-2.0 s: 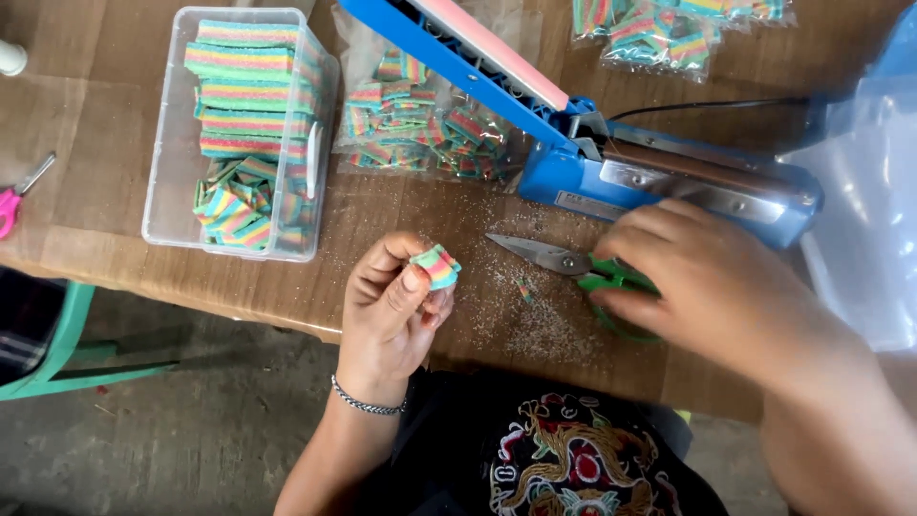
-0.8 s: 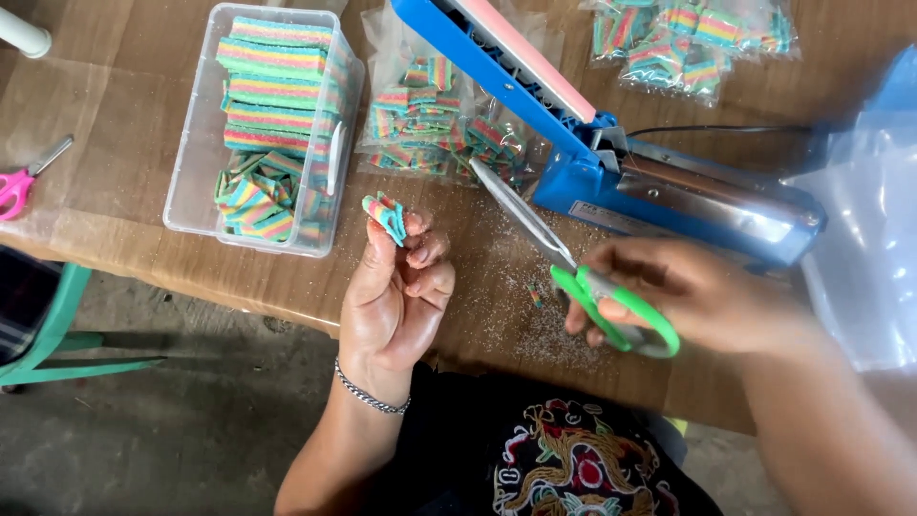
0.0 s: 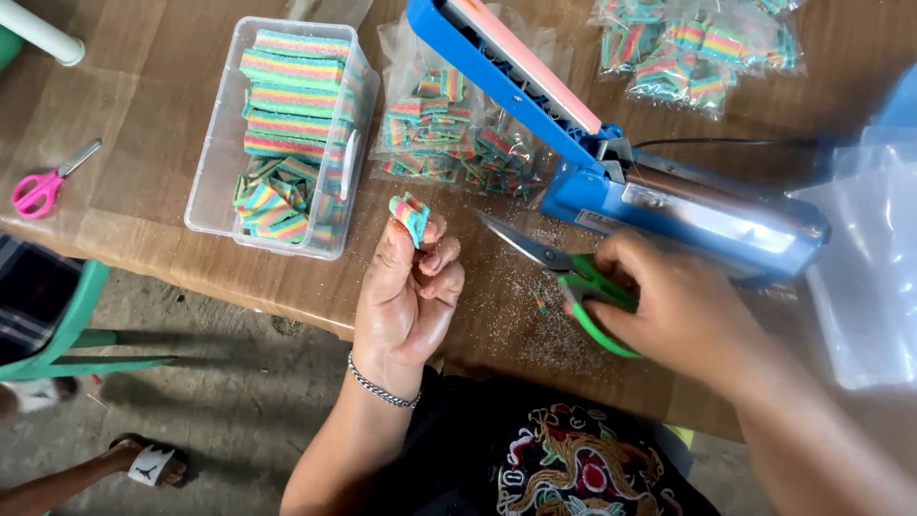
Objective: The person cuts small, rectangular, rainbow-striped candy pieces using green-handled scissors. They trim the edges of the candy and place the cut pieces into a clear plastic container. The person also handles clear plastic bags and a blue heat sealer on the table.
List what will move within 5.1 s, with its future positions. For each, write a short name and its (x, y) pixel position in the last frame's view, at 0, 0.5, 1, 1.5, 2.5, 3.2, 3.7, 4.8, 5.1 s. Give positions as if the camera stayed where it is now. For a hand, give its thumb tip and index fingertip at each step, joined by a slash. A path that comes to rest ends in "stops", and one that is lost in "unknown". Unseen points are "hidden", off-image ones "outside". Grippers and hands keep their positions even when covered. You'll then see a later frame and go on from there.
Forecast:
rainbow-striped candy strip: (410, 218) (448, 242) (518, 288) (570, 286) (545, 305) (574, 293) (561, 293) (571, 290) (571, 292)
left hand: (403, 230)/(418, 228) (428, 252)/(440, 234) (511, 303)/(500, 287) (568, 325)/(560, 289) (539, 313)/(539, 295) (557, 306)/(567, 290) (553, 300)/(549, 292) (556, 301)/(548, 281) (555, 306)/(553, 285)
right hand: (580, 310)/(603, 275) (592, 306)/(600, 276) (575, 319)/(569, 281) (585, 298)/(576, 282) (559, 322)/(556, 287) (569, 303)/(579, 299) (576, 300)/(566, 286) (575, 297)/(568, 269) (575, 299)/(568, 267)

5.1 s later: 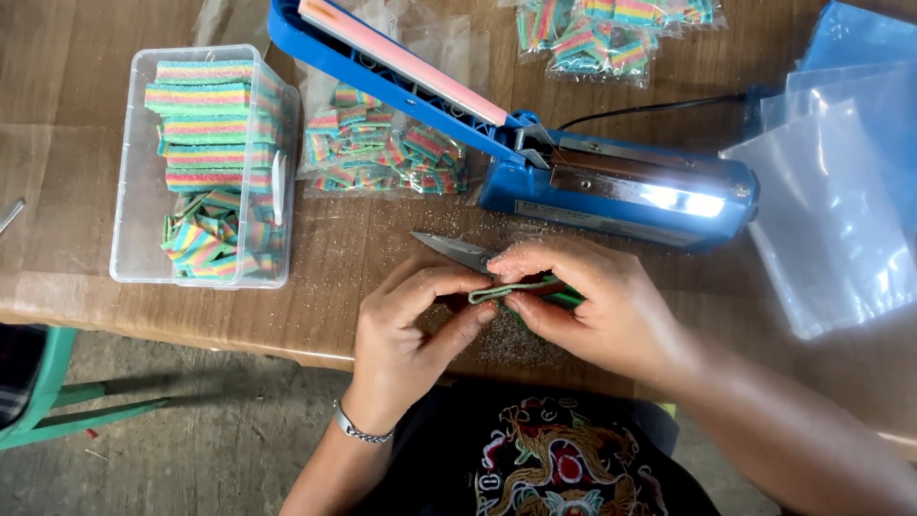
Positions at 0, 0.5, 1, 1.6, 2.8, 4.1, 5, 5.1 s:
rainbow-striped candy strip: (506, 290) (487, 293) (497, 309) (492, 293) (486, 292) (486, 291) (491, 296) (490, 298)
left hand: (491, 307)/(484, 286) (473, 307)/(459, 296) (496, 325)/(488, 301) (488, 304)/(470, 289) (485, 307)/(467, 281) (486, 309)/(473, 274) (488, 308)/(480, 294) (486, 309)/(480, 297)
right hand: (514, 296)/(499, 265) (519, 275)/(509, 260) (516, 294)/(503, 298) (509, 314)/(492, 270) (505, 302)/(493, 275) (509, 305)/(517, 287) (503, 301)/(499, 289) (502, 304)/(496, 291)

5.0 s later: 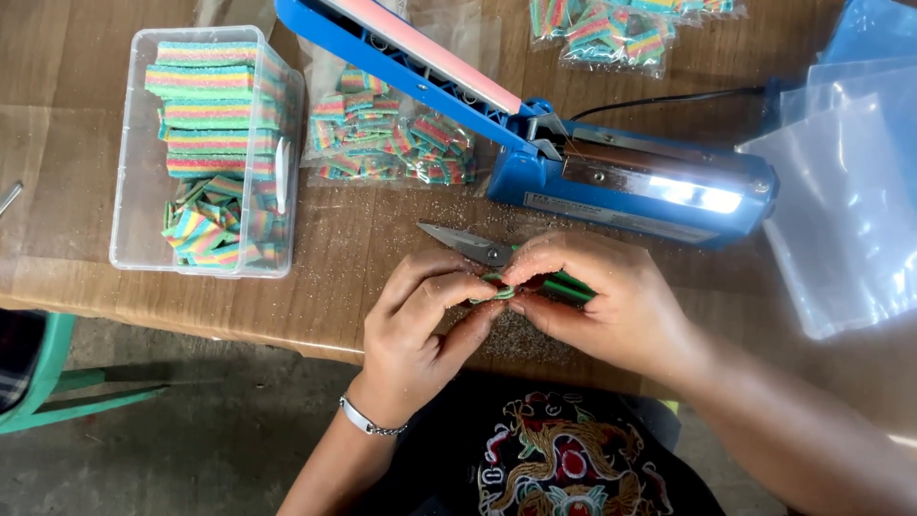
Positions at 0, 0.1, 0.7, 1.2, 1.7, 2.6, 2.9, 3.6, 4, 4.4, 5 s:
rainbow-striped candy strip: (500, 290) (499, 291) (494, 291) (508, 287) (498, 291) (484, 293) (489, 296) (488, 301) (503, 271) (498, 282) (489, 300)
left hand: (498, 302)/(489, 287) (496, 302)/(489, 290) (491, 304)/(479, 279) (506, 314)/(493, 284) (493, 308)/(484, 272) (481, 304)/(473, 281) (488, 311)/(478, 282) (491, 309)/(472, 293) (479, 309)/(492, 294) (499, 313)/(510, 295) (502, 320)/(492, 291)
right hand: (512, 294)/(509, 282) (511, 297)/(505, 285) (516, 298)/(506, 263) (517, 296)/(511, 277) (511, 300)/(511, 278) (511, 299)/(495, 283) (516, 293)/(506, 279) (512, 305)/(513, 292) (539, 277)/(533, 266) (566, 260)/(562, 249) (526, 299)/(523, 283)

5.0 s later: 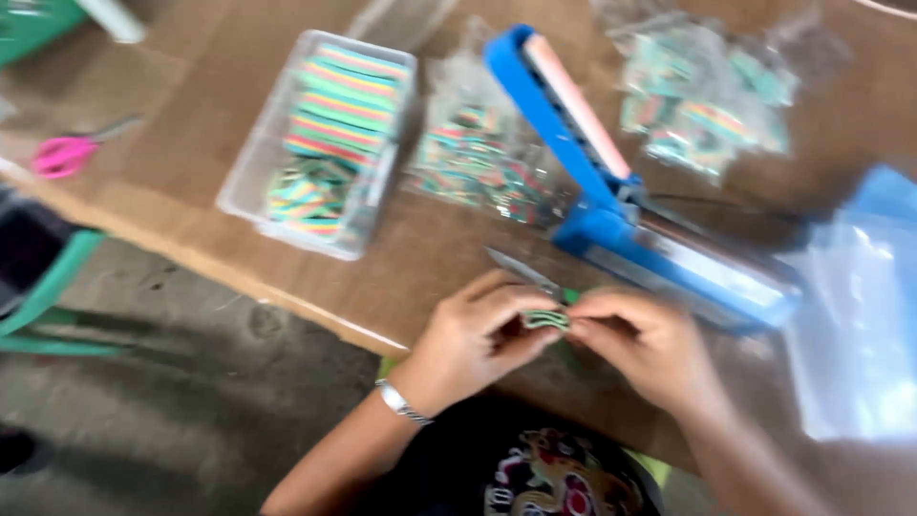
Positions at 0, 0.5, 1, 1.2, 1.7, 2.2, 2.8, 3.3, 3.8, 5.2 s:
green-handled scissors: (562, 295) (562, 295) (562, 295) (562, 295) (562, 295) (562, 295) (563, 296) (555, 290) (577, 300) (581, 329)
rainbow-striped candy strip: (545, 320) (541, 327) (551, 332) (556, 335) (558, 340) (537, 314) (484, 269) (448, 250) (444, 214) (493, 248)
left hand: (562, 335)/(563, 306) (548, 332)/(552, 309) (555, 343)/(557, 308) (557, 341)/(558, 314) (555, 347)/(558, 328) (538, 326)/(536, 308) (478, 277)/(483, 266) (439, 256)/(453, 246) (435, 221)/(449, 226) (483, 259)/(486, 247)
right hand: (569, 330)/(569, 316) (561, 347)/(563, 322) (567, 346)/(571, 328) (570, 348)/(575, 327) (573, 349)/(579, 334) (572, 352)/(576, 308) (585, 333)/(604, 310) (591, 321)/(573, 307) (611, 359)/(579, 349) (639, 379)/(571, 371)

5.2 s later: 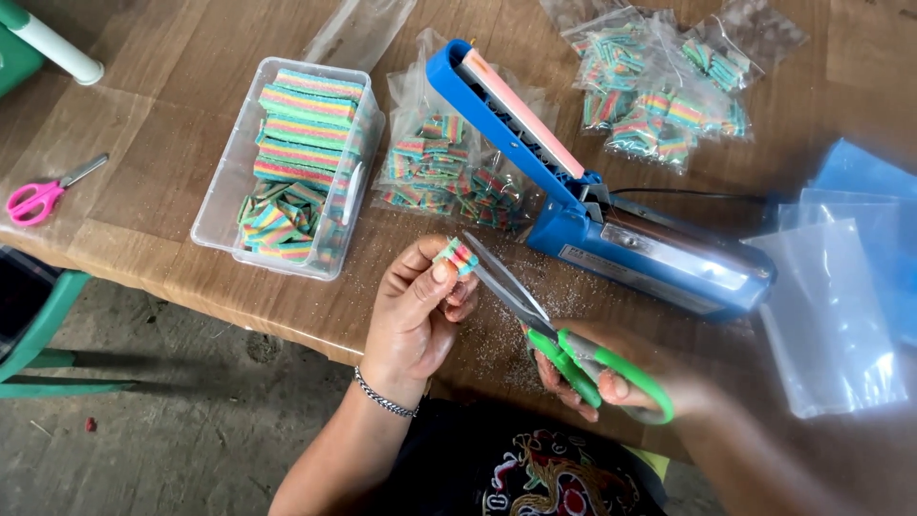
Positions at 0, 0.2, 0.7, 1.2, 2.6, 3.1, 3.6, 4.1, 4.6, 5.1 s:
green-handled scissors: (552, 334) (550, 334) (548, 332) (563, 290) (634, 297) (630, 334) (631, 336) (615, 343) (584, 346) (584, 319)
rainbow-striped candy strip: (458, 258) (464, 266) (461, 266) (531, 329) (495, 210) (499, 236) (484, 246) (497, 263) (488, 288) (466, 260)
left hand: (449, 270)/(453, 257) (459, 277)/(463, 267) (453, 273)/(460, 264) (522, 329)/(529, 330) (504, 230)/(503, 201) (496, 260)/(505, 240) (481, 272)/(487, 255) (493, 286)/(496, 272) (489, 302)/(483, 299) (468, 278)/(464, 275)
right hand: (607, 383)/(547, 377) (597, 380)/(552, 381) (558, 376)/(555, 376) (539, 352)/(548, 310) (672, 356)/(600, 335) (663, 399)/(592, 341) (691, 398)/(629, 383) (668, 398)/(620, 386) (608, 395)/(605, 380) (584, 366)/(604, 365)

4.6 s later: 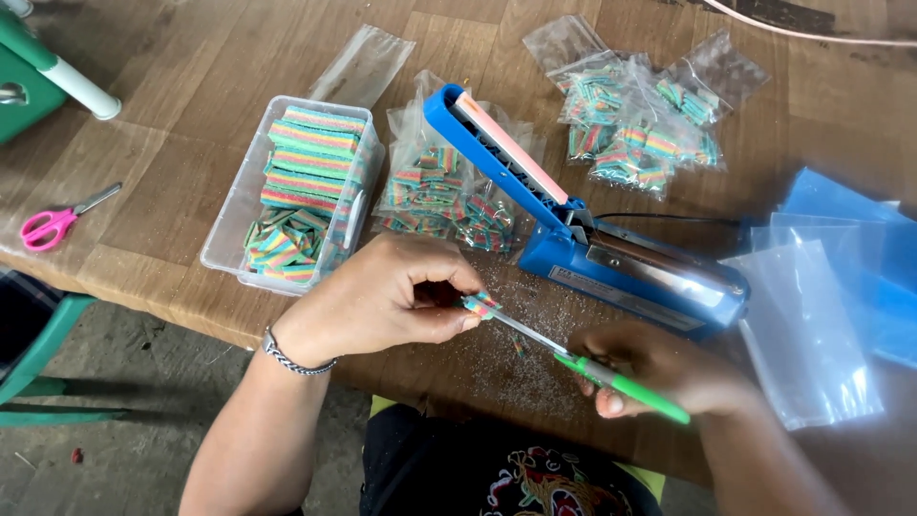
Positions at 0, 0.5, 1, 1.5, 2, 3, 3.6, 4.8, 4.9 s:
green-handled scissors: (573, 360) (572, 335) (578, 328) (573, 334) (551, 324) (547, 322) (583, 330) stops
rainbow-striped candy strip: (481, 304) (461, 279) (254, 205) (242, 217) hidden hidden hidden hidden hidden
rainbow-striped candy strip: hidden hidden hidden hidden hidden (369, 135) (576, 288) (563, 292) (564, 292)
left hand: (483, 317)/(477, 314) (462, 296)/(459, 293) (253, 223)/(247, 219) (236, 229)/(230, 228) (263, 181)/(268, 167) (345, 128)/(353, 127) (562, 320)/(568, 311) (545, 317)/(540, 311) (550, 317)/(546, 297)
right hand: (597, 407)/(595, 394) (574, 380)/(593, 379) (587, 379)/(587, 362) (578, 385)/(586, 365) (549, 375)/(586, 356) (556, 334)/(556, 302) (583, 294)/(569, 309) (569, 319)/(565, 303) (567, 321)/(564, 305)

